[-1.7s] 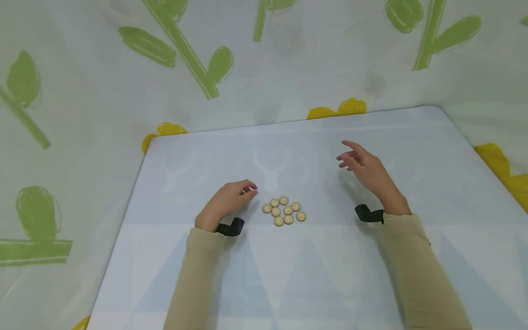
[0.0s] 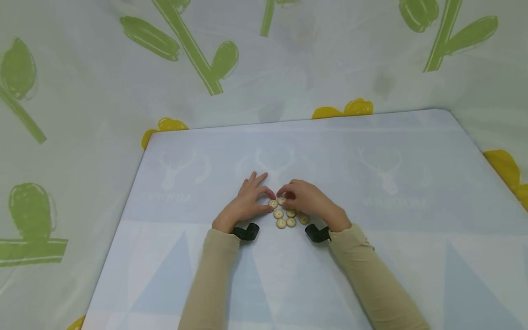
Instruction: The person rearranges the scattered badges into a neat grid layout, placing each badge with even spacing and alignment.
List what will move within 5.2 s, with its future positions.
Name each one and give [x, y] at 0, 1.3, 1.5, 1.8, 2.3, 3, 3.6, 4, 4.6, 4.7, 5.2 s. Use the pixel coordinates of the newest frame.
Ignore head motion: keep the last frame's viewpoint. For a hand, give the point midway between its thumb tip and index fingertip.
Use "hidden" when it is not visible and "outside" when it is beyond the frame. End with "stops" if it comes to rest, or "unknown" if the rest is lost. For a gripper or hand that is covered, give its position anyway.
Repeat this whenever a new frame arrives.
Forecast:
round gold badge: [280, 200] [290, 194] [290, 190] [290, 186] [289, 176] [281, 179] [278, 181] stops
right hand: [280, 201] [287, 195] [289, 191] [288, 187] [286, 176] [278, 179] [277, 181] stops

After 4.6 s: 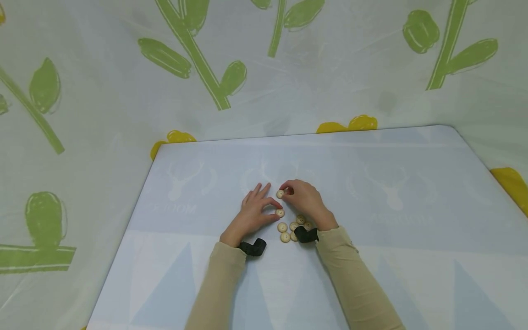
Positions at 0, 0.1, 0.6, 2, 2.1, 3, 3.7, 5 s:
right hand: [280, 194] [280, 194] [280, 194] [281, 191] [282, 189] [299, 189] [298, 211] [300, 219]

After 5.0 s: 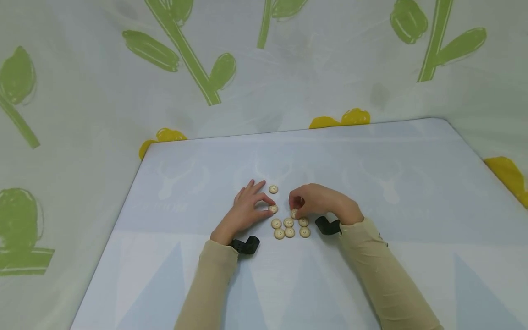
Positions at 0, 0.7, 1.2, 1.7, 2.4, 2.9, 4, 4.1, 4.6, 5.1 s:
round gold badge: [295, 214] [294, 205] [294, 201] [292, 187] [285, 172] [283, 175] [274, 174] stops
right hand: [293, 214] [292, 206] [293, 202] [290, 189] [283, 173] [282, 175] [275, 172] stops

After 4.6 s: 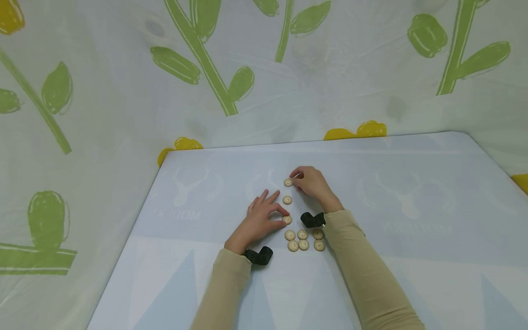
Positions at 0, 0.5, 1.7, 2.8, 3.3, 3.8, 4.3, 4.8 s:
right hand: [290, 179] [288, 182] [288, 182] [289, 179] [294, 172] [297, 184] [300, 201] [294, 225]

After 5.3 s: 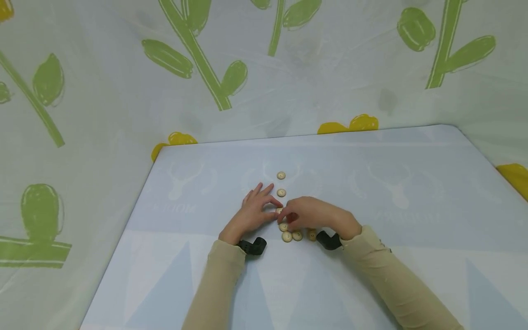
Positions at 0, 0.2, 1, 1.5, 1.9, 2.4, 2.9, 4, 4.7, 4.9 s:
round gold badge: [284, 226] [284, 226] [291, 224] [296, 220] [299, 218] [304, 211] [307, 208] [307, 189] [303, 182] [303, 178]
right hand: [282, 228] [283, 229] [289, 226] [295, 222] [298, 220] [303, 213] [305, 209] [304, 190] [301, 182] [302, 178]

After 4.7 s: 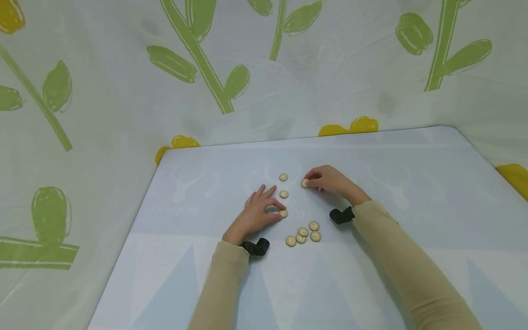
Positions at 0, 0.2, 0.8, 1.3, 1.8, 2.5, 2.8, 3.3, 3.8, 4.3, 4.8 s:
right hand: [303, 183] [304, 180] [302, 177] [302, 176] [301, 175] [302, 177] [302, 177] [302, 177] [309, 173] [314, 181] [315, 193]

